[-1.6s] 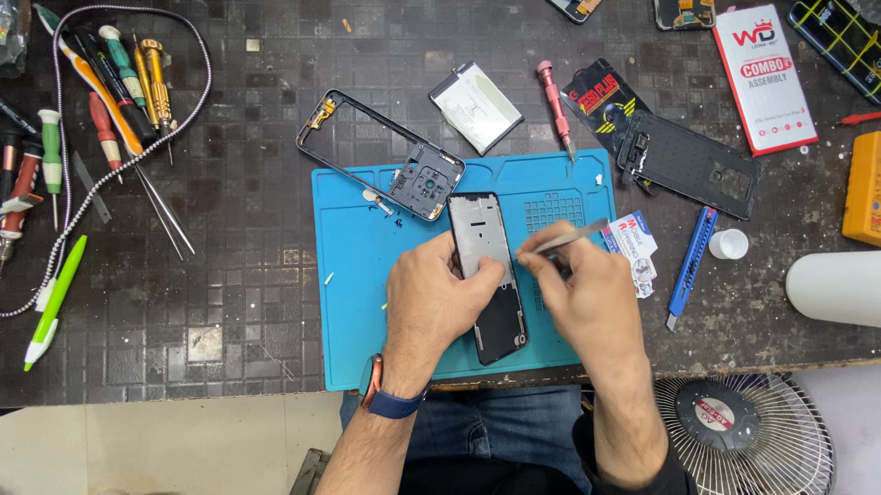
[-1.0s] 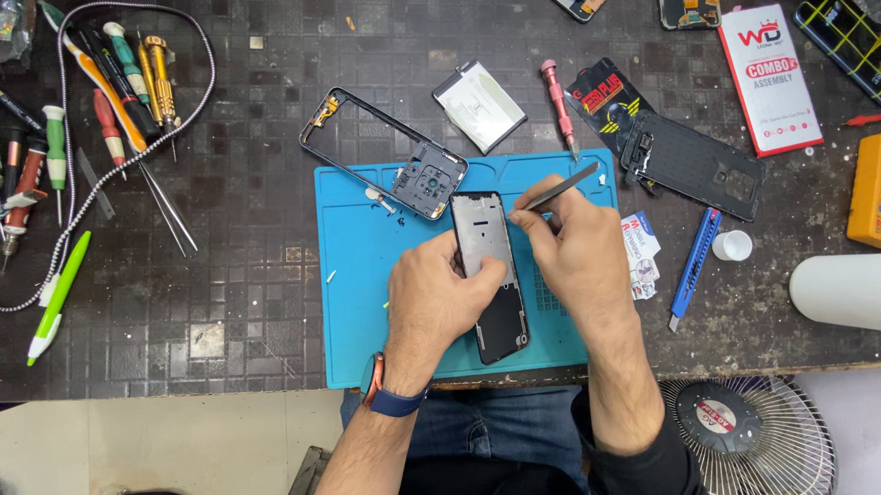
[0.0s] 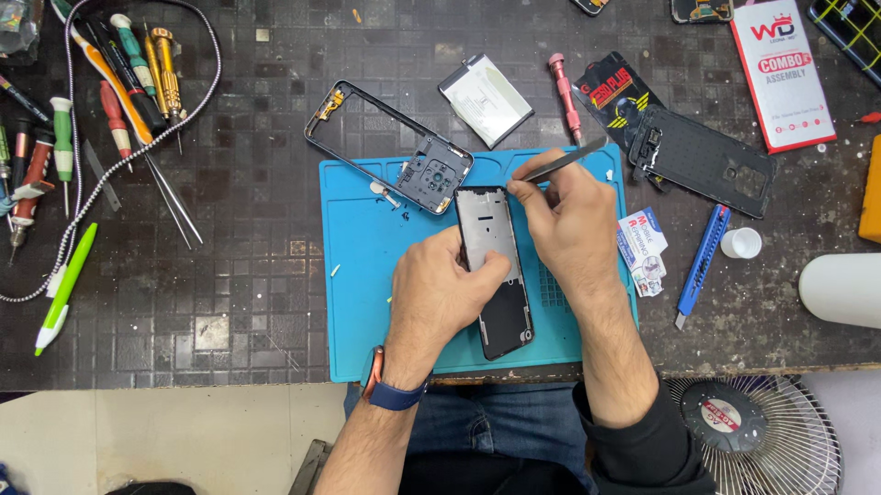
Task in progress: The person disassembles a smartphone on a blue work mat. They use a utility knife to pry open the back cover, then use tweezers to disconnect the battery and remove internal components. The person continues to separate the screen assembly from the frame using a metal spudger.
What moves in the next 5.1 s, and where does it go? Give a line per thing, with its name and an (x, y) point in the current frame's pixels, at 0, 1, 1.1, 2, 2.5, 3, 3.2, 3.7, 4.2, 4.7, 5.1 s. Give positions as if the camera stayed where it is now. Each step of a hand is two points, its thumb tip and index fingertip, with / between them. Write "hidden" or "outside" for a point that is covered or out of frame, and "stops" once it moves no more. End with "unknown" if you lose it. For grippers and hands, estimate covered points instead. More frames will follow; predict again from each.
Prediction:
silver and black phone midframe: (494, 272) (493, 271) (495, 267) (458, 246) stops
metal spudger: (559, 162) (595, 299) (602, 315) (605, 313) (602, 320) (586, 343) (576, 354) (581, 349) (588, 345) stops
left hand: (496, 255)/(486, 259) (497, 256)/(490, 251) (504, 256)/(492, 253) (468, 233)/(454, 214) (466, 233)/(456, 216) (465, 234)/(457, 218) (463, 232)/(462, 209) (462, 228)/(456, 215) stops
right hand: (514, 183)/(523, 176) (557, 323)/(550, 316) (571, 328)/(558, 317) (560, 308)/(571, 296) (557, 313)/(566, 303) (545, 319)/(558, 314) (539, 318)/(552, 318) (541, 314)/(557, 314) (544, 315)/(558, 314) (546, 318)/(565, 318) (546, 317)/(564, 319)

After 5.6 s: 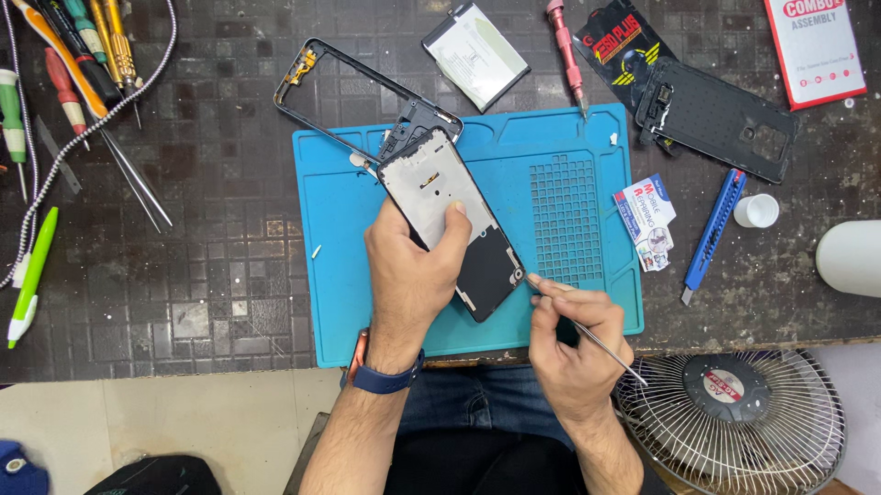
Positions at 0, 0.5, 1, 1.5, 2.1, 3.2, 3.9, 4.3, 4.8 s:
silver and black phone midframe: (452, 226) (451, 226) (450, 226) (454, 225) (455, 226) (410, 254) (406, 292) stops
metal spudger: (586, 334) (579, 334) (578, 335) (576, 325) (581, 321) (616, 301) (569, 354) (567, 353) (533, 356)
left hand: (458, 204)/(449, 193) (458, 205)/(449, 194) (457, 203)/(448, 192) (458, 203)/(451, 190) (460, 203)/(451, 195) (411, 259)/(343, 225) (418, 295)/(408, 278) (422, 300)/(411, 283) (424, 302)/(413, 286)
right hand: (541, 296)/(563, 301) (538, 295)/(558, 300) (538, 291)/(553, 298) (535, 284)/(547, 293) (537, 276)/(549, 286) (571, 280)/(590, 274) (525, 318)/(551, 320) (522, 315)/(548, 317) (506, 315)/(519, 324)

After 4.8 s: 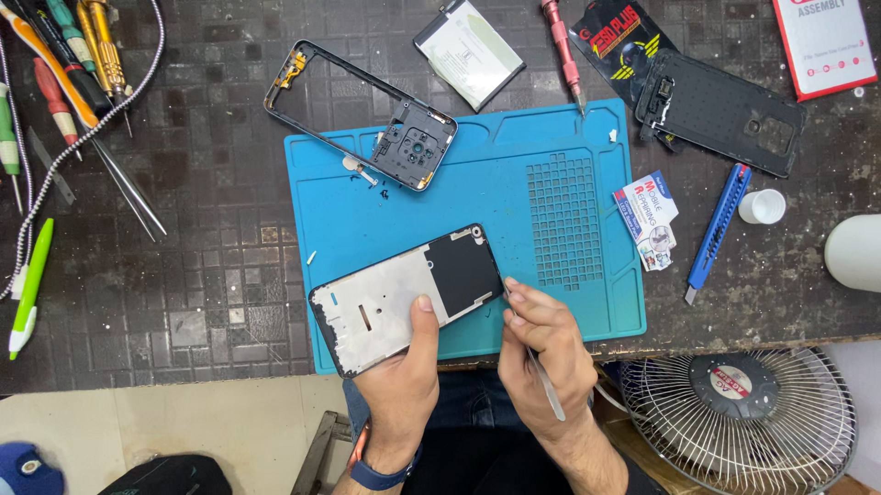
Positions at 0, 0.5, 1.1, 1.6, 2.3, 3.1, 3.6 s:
silver and black phone midframe: (406, 298) (410, 300) (478, 262) (470, 255) stops
metal spudger: (534, 357) (569, 331) (648, 299) (650, 275) (653, 273) (632, 250) (593, 273)
left hand: (423, 305)/(412, 288) (380, 322)/(306, 286) (437, 278)/(413, 242) (437, 281)/(419, 238) stops
right hand: (507, 315)/(520, 326) (527, 306)/(545, 307) (603, 284)/(626, 275) (607, 271)/(631, 258) (608, 267)/(633, 257) (589, 253)/(600, 244) (552, 276)/(566, 265)

